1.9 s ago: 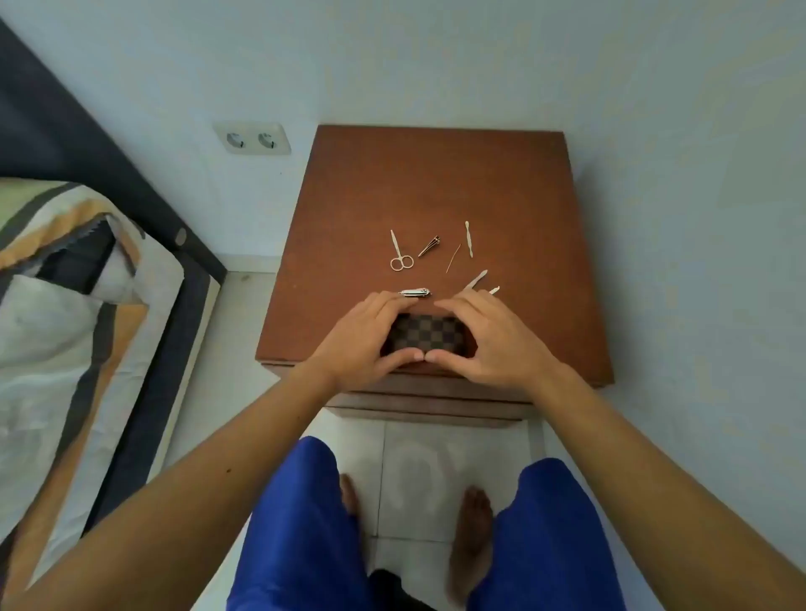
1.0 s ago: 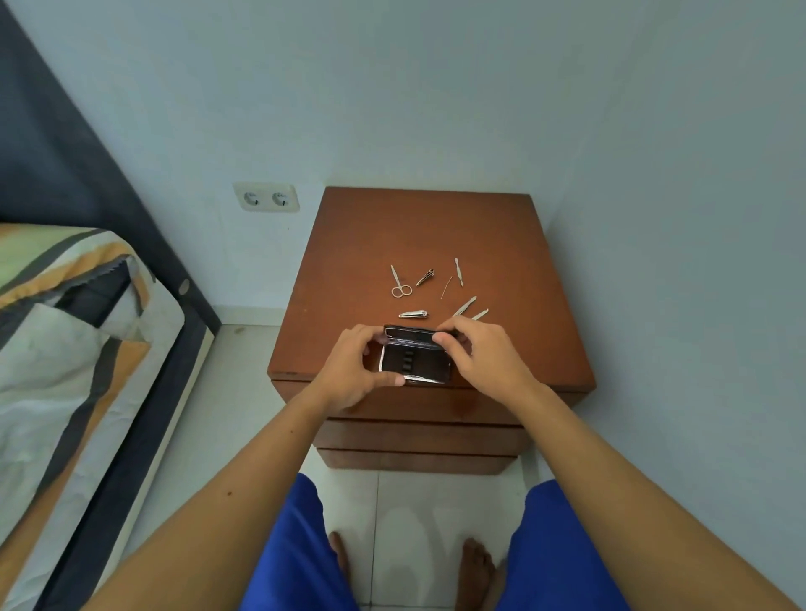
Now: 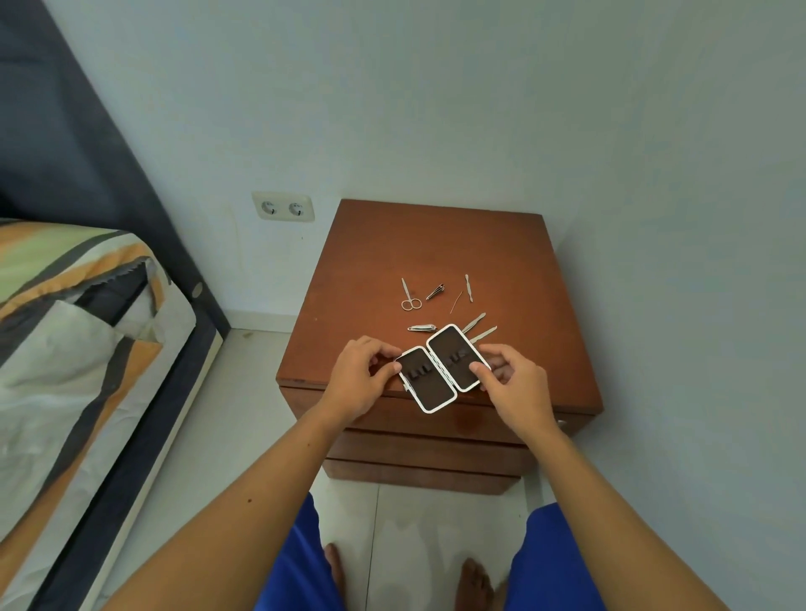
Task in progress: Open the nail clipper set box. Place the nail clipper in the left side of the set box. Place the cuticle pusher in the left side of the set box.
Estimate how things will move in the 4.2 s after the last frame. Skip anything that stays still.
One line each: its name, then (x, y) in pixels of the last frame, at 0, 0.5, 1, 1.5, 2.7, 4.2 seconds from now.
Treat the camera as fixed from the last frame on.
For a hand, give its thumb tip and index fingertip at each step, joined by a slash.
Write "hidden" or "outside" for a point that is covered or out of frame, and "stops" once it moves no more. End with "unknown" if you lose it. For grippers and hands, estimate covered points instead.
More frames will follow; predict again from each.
checkered manicure case: (442, 368) (435, 373) (429, 360) stops
straight silver nail clipper: (422, 328) (422, 328) (422, 328) (422, 328) (405, 340) (403, 353)
left hand: (396, 365)/(400, 355) (391, 351)/(394, 344) (410, 387)/(393, 325) stops
right hand: (475, 366)/(476, 354) (451, 405)/(468, 383) (442, 391)/(465, 374) (436, 326)/(439, 317) (413, 331)/(403, 329) (441, 299)/(440, 290)

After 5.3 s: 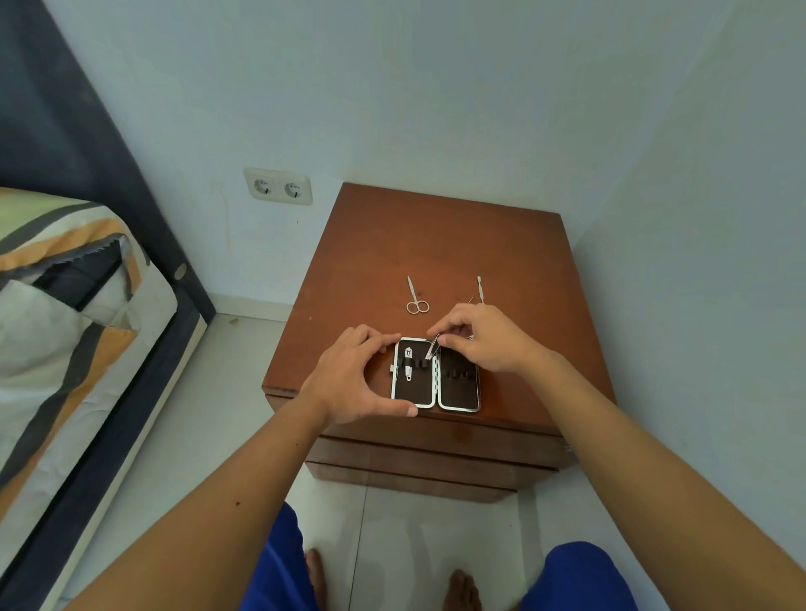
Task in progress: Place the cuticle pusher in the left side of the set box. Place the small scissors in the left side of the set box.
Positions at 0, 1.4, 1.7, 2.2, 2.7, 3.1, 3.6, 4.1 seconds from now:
slanted silver cuticle clipper: (433, 348) (425, 366) stops
small silver scissors: (416, 299) (416, 299) (414, 299) (425, 296) (432, 394) (425, 399) (423, 400) (420, 390)
right hand: (441, 340)/(428, 337) (428, 329)/(427, 319) (420, 305)/(420, 293) (426, 310)/(429, 308) (442, 398)/(442, 396) (440, 401)/(437, 407) (438, 404)/(434, 407) (429, 389)/(430, 395)

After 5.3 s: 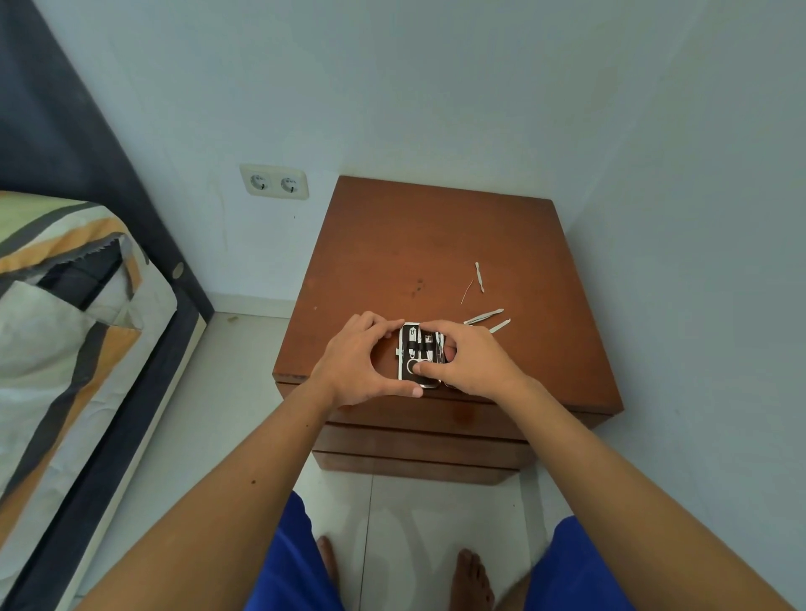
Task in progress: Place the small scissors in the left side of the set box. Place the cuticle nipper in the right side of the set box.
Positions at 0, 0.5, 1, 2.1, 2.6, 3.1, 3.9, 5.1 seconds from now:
slim steel cuticle trimmer: (484, 316) (484, 316) (484, 316) (481, 308) (477, 324) (468, 307) (465, 323) (462, 353)
right hand: (416, 363)/(417, 319) (415, 364)/(415, 325) (419, 364)/(417, 328) (478, 314)/(477, 310) (484, 324)/(471, 316) (472, 318)/(463, 304) (458, 330)/(456, 295) (457, 373)/(455, 324)

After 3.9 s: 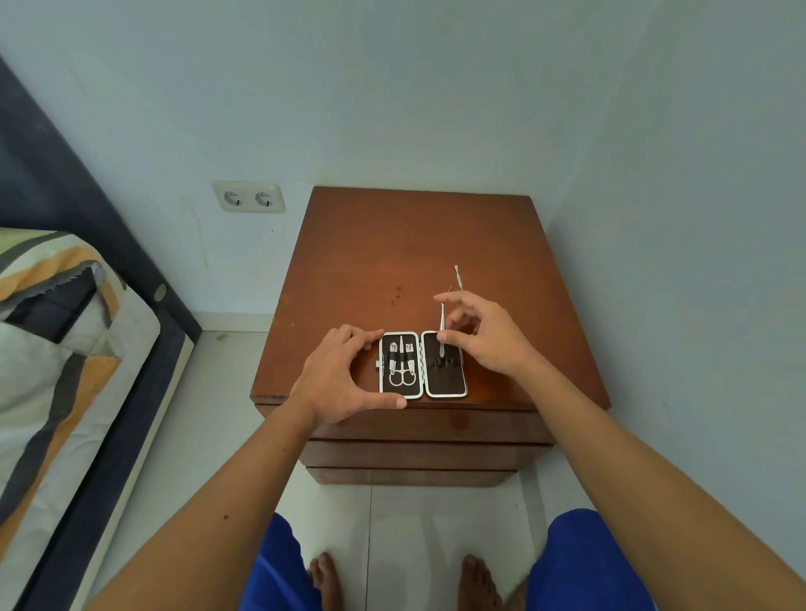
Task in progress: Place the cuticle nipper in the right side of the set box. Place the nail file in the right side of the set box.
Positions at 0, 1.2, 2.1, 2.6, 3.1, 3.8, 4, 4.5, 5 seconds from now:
slim steel cuticle trimmer: (442, 330) (441, 361) stops
flat steel nail file: hidden hidden (474, 325) (474, 329) (471, 322) (430, 342) (431, 354) stops
right hand: (438, 336)/(434, 301) (439, 381)/(435, 331) (478, 343)/(466, 304) (474, 345)/(462, 307) (471, 316)/(470, 301) (429, 338)/(426, 322) (429, 343)/(427, 328) (430, 369)/(426, 326) (432, 368)/(429, 334)

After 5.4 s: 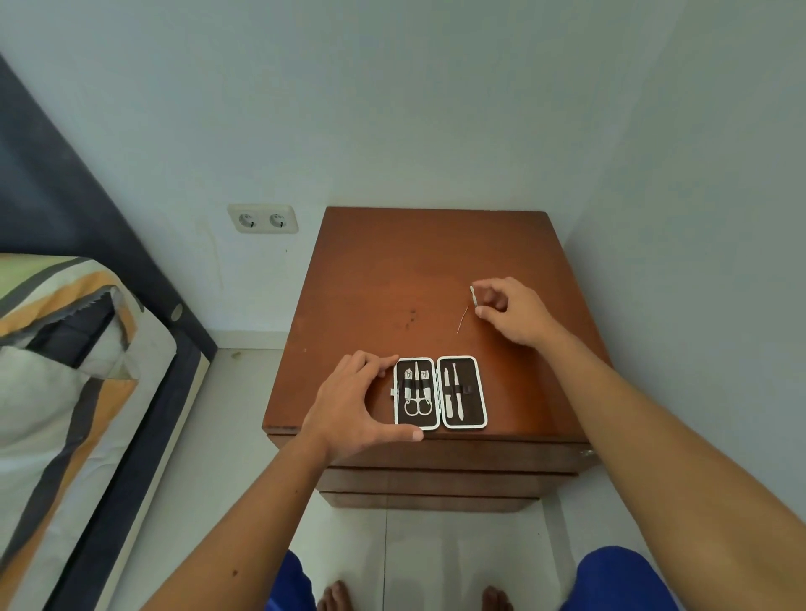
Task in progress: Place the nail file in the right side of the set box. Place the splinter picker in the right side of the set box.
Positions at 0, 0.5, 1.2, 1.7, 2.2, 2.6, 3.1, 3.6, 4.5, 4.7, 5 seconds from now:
double-ended steel cuticle pusher: (475, 299) (473, 299) (470, 350) (470, 360) (474, 374) (475, 388) (475, 395) stops
right hand: (479, 310)/(472, 287) (473, 313)/(468, 285) (467, 357)/(464, 328) (468, 370)/(464, 337) (474, 383)/(469, 350) (474, 400)/(468, 369) (478, 361)/(475, 342) (453, 329)/(463, 303) (454, 331)/(462, 304) (454, 332)/(463, 307) (466, 323)/(462, 311)

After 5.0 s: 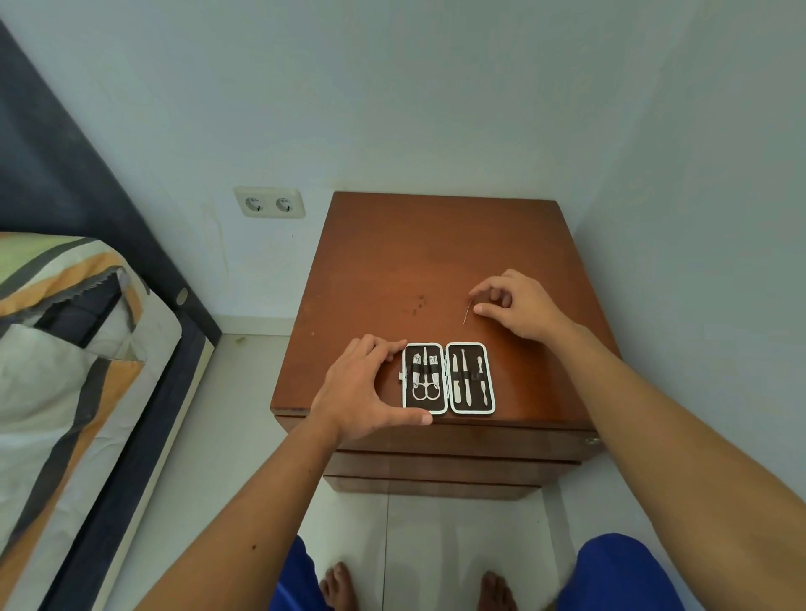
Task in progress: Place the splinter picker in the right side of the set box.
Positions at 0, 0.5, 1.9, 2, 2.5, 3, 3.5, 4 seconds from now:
thin needle-like splinter picker: (467, 311) (464, 317) (478, 357) stops
right hand: (474, 310)/(471, 298) (480, 311)/(478, 316) (483, 342)/(469, 324) (480, 342)/(467, 324) (480, 339)/(465, 328) (479, 341)/(466, 328) (470, 345)/(465, 336) (468, 357)/(469, 342)

